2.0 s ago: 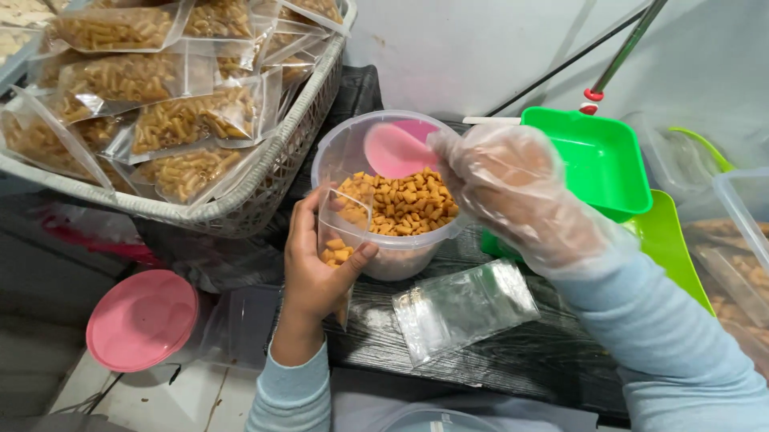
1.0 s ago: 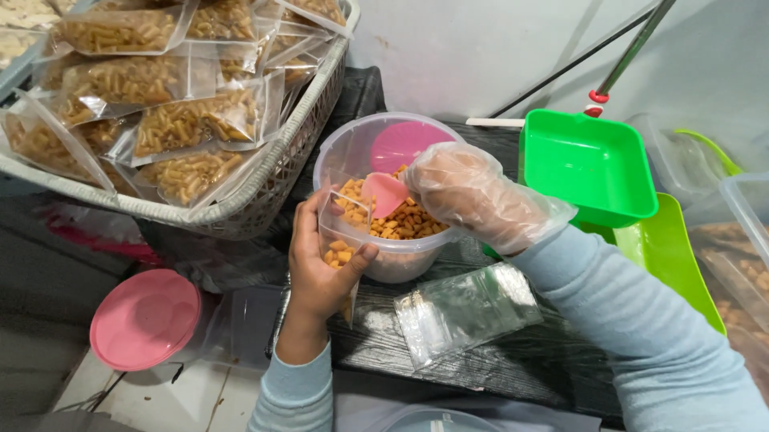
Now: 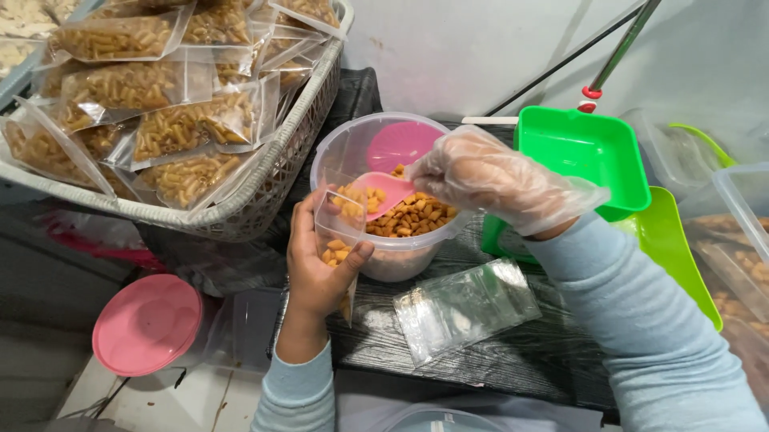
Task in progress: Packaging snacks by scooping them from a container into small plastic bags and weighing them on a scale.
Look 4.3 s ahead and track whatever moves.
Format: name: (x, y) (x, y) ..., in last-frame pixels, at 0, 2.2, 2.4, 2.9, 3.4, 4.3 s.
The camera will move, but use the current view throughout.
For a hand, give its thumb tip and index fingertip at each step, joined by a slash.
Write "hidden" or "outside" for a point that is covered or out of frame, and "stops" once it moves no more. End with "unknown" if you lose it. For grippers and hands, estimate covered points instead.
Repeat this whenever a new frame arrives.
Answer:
pink plastic scoop: (384, 192) (390, 173) (383, 163) (383, 202) (385, 192) (403, 129)
right hand: (416, 185)/(413, 185) (424, 176)/(424, 192) (420, 165)/(435, 176) (395, 197)/(424, 197) (411, 184)/(418, 188) (463, 129)/(454, 115)

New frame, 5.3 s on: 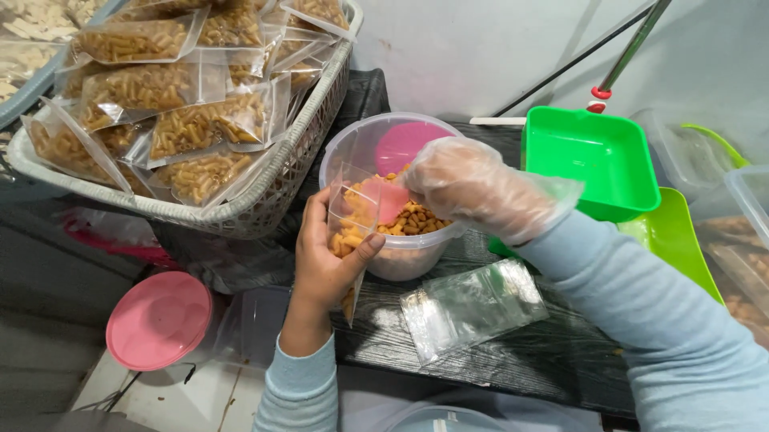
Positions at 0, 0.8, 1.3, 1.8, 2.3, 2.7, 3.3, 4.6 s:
pink plastic scoop: (387, 198) (403, 176) (407, 134) (381, 159) (397, 181) (398, 216) (415, 158) (424, 216)
clear zip bag of orange snacks: (351, 236) (352, 235) (357, 231) (357, 228) (354, 229) (355, 229) (355, 227) (368, 271)
left hand: (386, 241)/(347, 187) (388, 242)/(350, 188) (385, 234)/(346, 184) (386, 236)/(347, 186) (388, 240)/(349, 186) (386, 241)/(348, 188) (385, 237)/(347, 185) (319, 261)/(407, 176)
right hand: (407, 190)/(421, 198) (448, 164)/(437, 165) (464, 131)/(456, 122) (469, 177)/(447, 151) (435, 154)/(453, 164) (408, 205)/(424, 204) (470, 153)/(458, 149) (429, 231)/(433, 188)

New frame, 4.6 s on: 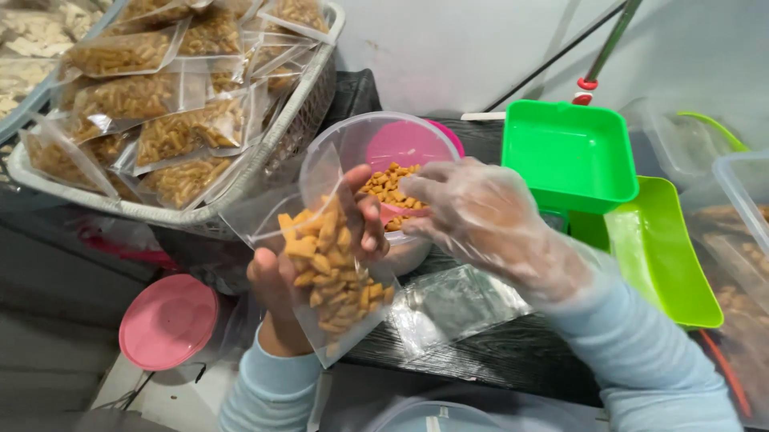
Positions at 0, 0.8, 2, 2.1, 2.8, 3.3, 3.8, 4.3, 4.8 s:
clear zip bag of orange snacks: (322, 266) (614, 91) (584, 141) (581, 139) (610, 64) (482, 304) (464, 324) (476, 331) (476, 341)
left hand: (267, 257)/(365, 174) (674, 114)/(662, 62) (616, 161)/(622, 63) (603, 168)/(614, 76) (640, 102)/(640, 86) (478, 340)/(512, 281) (457, 313)/(444, 268) (480, 325)/(472, 307) (475, 330)/(474, 323)
right hand: (403, 227)/(405, 185) (487, 320)/(474, 310) (485, 308)/(480, 304) (483, 309)/(479, 305) (483, 309)/(478, 304) (525, 277)/(508, 272) (479, 332)/(484, 255) (497, 322)/(493, 311) (491, 332)/(500, 324)

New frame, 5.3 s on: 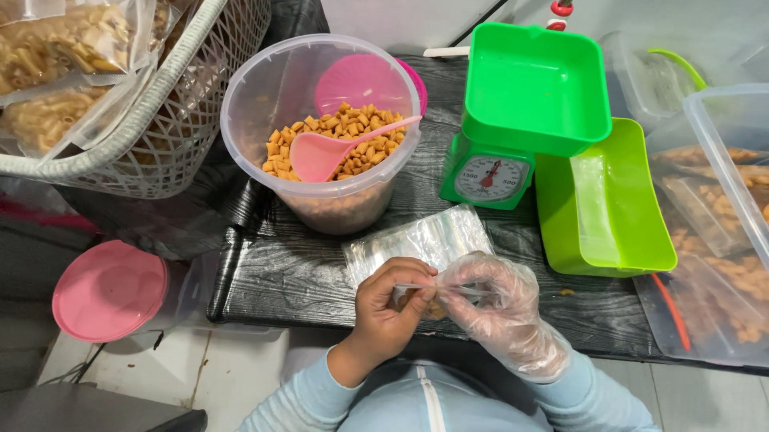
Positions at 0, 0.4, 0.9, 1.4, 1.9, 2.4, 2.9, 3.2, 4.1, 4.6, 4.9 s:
clear zip bag of orange snacks: (431, 301) (431, 308) (453, 303) outside outside hidden hidden hidden hidden hidden hidden
clear empty zip bag: hidden hidden hidden hidden hidden (447, 247) (450, 263) (454, 272) (456, 285) (447, 293) (461, 302)
left hand: (428, 289)/(429, 285) (427, 294)/(428, 291) (394, 288)/(426, 288) (388, 273)/(396, 262) (406, 275)/(400, 238) (434, 293)/(430, 215) (435, 296)/(442, 219) (436, 303)/(443, 221) (456, 304)/(450, 231) (452, 312)/(455, 237) (459, 332)/(473, 264)
right hand: (440, 292)/(451, 285) (443, 300)/(451, 295) (491, 304)/(476, 290) outside (552, 273)/(555, 258) (496, 246)/(499, 229) (488, 258)/(496, 222) (483, 264)/(485, 227) (483, 281)/(473, 244) (471, 298)/(453, 293) (472, 320)/(443, 325)

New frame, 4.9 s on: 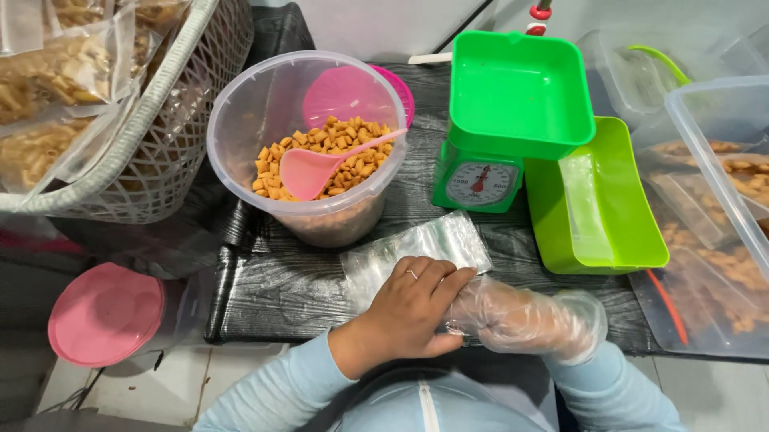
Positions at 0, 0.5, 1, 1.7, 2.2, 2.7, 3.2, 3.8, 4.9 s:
pink plastic scoop: (312, 170) (312, 170) (312, 170) (312, 170) (308, 170) (338, 95) (316, 145) (269, 129) (322, 166)
clear empty zip bag: (461, 310) (438, 300) (430, 295) (342, 293) (261, 290) (261, 286) (289, 273) (298, 259) (280, 248)
left hand: (461, 339)/(471, 270) (425, 320)/(427, 253) (419, 305)/(410, 253) (374, 321)/(342, 250) (302, 314)/(260, 253) (295, 308)/(264, 248) (322, 296)/(287, 237) (335, 281)/(298, 226) (315, 270)/(281, 220)
right hand: (474, 326)/(445, 334) (471, 324)/(444, 297) (473, 327)/(443, 298) (407, 201)/(401, 176) (357, 152)/(369, 157) (401, 83)/(414, 92) (353, 111)/(382, 129) (275, 120)/(318, 131) (366, 162)/(382, 159)

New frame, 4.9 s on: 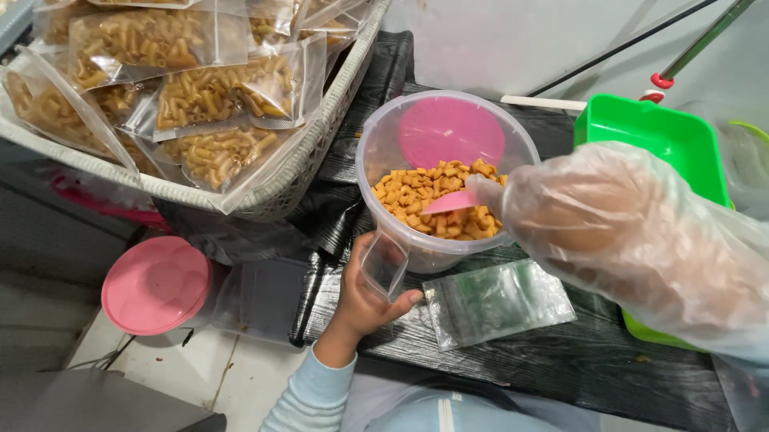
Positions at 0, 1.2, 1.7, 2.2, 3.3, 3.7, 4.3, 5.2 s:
pink plastic scoop: (452, 202) (432, 206) (435, 206) (439, 205) (398, 219) (445, 154) (418, 196) (440, 194)
clear empty zip bag: (383, 268) (396, 279) (386, 275) (389, 269) (388, 263) (378, 262) stops
left hand: (416, 295)/(386, 240) (430, 330)/(379, 238) (421, 328)/(364, 228) (425, 308)/(369, 229) (430, 298)/(367, 224) (419, 291)/(362, 221) stops
right hand: (505, 208)/(509, 204) (472, 198)/(459, 193) (479, 192)/(462, 191) (483, 193)/(468, 197) (513, 273)/(486, 256) (521, 147)/(570, 200) (469, 174)/(484, 171) (484, 182)/(482, 201)

